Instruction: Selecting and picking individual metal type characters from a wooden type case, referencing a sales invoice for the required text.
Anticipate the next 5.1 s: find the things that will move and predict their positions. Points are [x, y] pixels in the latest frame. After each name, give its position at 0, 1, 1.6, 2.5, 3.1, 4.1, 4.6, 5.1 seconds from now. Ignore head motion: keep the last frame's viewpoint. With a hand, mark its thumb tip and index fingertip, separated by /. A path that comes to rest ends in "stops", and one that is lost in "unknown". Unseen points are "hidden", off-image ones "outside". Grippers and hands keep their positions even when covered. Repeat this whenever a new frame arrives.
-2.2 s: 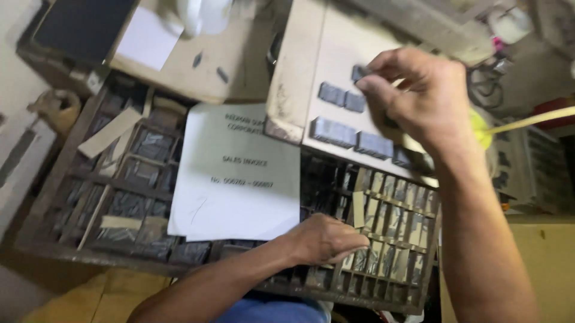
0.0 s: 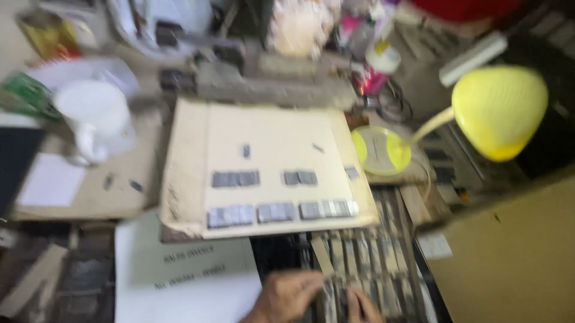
handful of metal type pieces: hidden [304, 279] [314, 281] [384, 322] outside outside outside outside
left hand: [320, 288]/[324, 280] [294, 247]/[319, 259] [287, 248]/[327, 262] [326, 264]/[355, 279] [282, 275]/[293, 256] [284, 258]/[293, 257] [282, 262]/[293, 258] [289, 253]/[301, 259]
right hand: [351, 297]/[353, 291] outside/[399, 319] [315, 297]/[319, 280] [367, 308]/[360, 296] outside outside outside outside/[409, 318]

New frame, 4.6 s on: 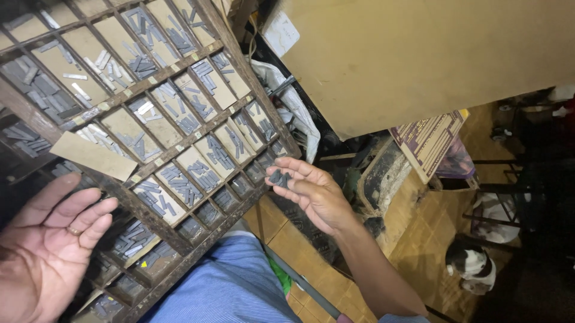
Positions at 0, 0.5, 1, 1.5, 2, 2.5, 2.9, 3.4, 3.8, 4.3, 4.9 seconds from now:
handful of metal type pieces: [279, 178] [256, 171] hidden hidden hidden hidden hidden hidden hidden hidden hidden
left hand: [10, 226]/[71, 180] outside/[74, 181] outside/[79, 182] [12, 206]/[75, 171] outside/[24, 187] outside outside outside outside outside outside
right hand: [287, 183]/[275, 162] [264, 176]/[265, 155] [263, 169]/[259, 155] outside unknown

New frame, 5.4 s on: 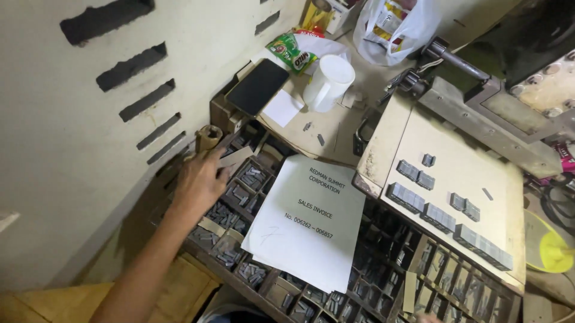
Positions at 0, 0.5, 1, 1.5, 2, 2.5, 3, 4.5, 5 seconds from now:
long cardboard strip: [234, 159] [222, 147] [211, 158] [232, 150] hidden hidden hidden hidden hidden
left hand: [233, 171]/[232, 153] [208, 159]/[212, 156] [202, 168]/[201, 162] [220, 161]/[222, 155] [249, 132]/[241, 146] [253, 135]/[250, 145] [248, 134]/[252, 136] unknown
right hand: [458, 259]/[453, 255] outside outside outside outside outside outside outside [399, 300]/[403, 302]

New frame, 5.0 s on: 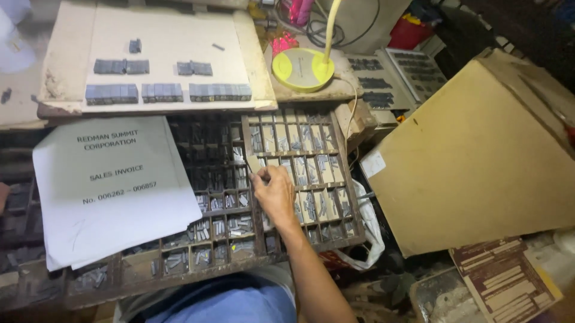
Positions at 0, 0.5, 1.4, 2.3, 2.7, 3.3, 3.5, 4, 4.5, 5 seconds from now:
short cardboard strip: [255, 166] [263, 161] [272, 168] [254, 131] [257, 132] hidden hidden hidden hidden hidden
right hand: [252, 177]/[258, 176] [268, 164]/[267, 159] [280, 177]/[279, 168] [254, 137]/[254, 135] [268, 126]/[265, 124] [255, 69]/[249, 78] [254, 89]/[253, 85] [289, 116]/[283, 110] [268, 117]/[264, 109] [267, 118]/[265, 109]

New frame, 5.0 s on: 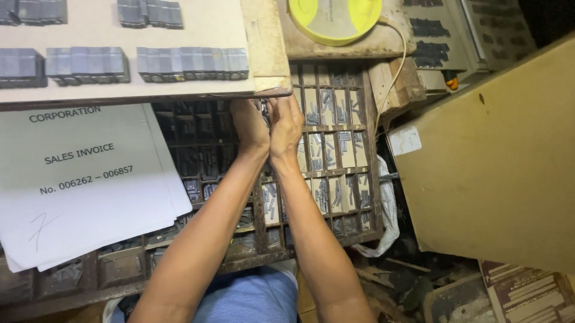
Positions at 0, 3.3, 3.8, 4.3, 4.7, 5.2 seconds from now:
wooden type case: [166, 184] [166, 184] [166, 184] [133, 178] [168, 162] [163, 164]
sales invoice sheets: [85, 179] [85, 179] [85, 179] [85, 179] [85, 179] [91, 158]
left hand: [258, 92]/[256, 87] [95, 266]/[89, 266] [19, 298]/[15, 302] outside [114, 266]/[57, 225] [120, 238]/[112, 207]
right hand: [280, 91]/[278, 76] [318, 168]/[316, 156] [331, 194]/[331, 187] [378, 200]/[389, 197] [380, 203]/[389, 200] [376, 208]/[383, 204]

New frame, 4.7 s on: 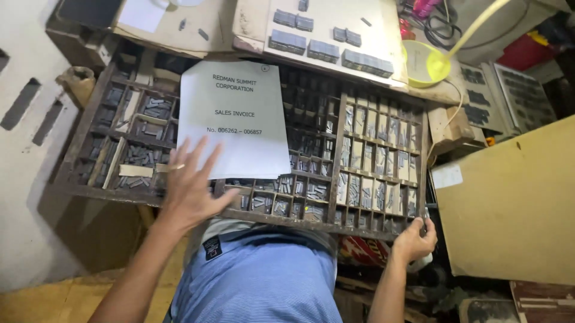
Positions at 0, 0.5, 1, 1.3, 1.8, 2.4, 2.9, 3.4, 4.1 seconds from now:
wooden type case: [252, 148] [252, 146] [250, 143] [248, 149] [266, 152] [243, 129] [254, 145] [250, 150] [226, 130]
sales invoice sheets: [234, 121] [233, 117] [291, 160] [292, 165] stops
left hand: [234, 190]/[222, 144] [233, 178]/[243, 149] [295, 214]/[302, 197] [269, 225]/[270, 202] [73, 177]/[41, 170] [58, 174]/[65, 176] [65, 183]/[77, 184] [62, 181]/[69, 181] [59, 180]/[68, 176]
right hand: [421, 220]/[429, 220] [419, 220]/[425, 219] [419, 221]/[426, 220] [419, 220]/[427, 219] [423, 223]/[425, 218] [428, 215]/[424, 222] [427, 226]/[416, 233] [286, 144]/[282, 140] [181, 61]/[184, 56]

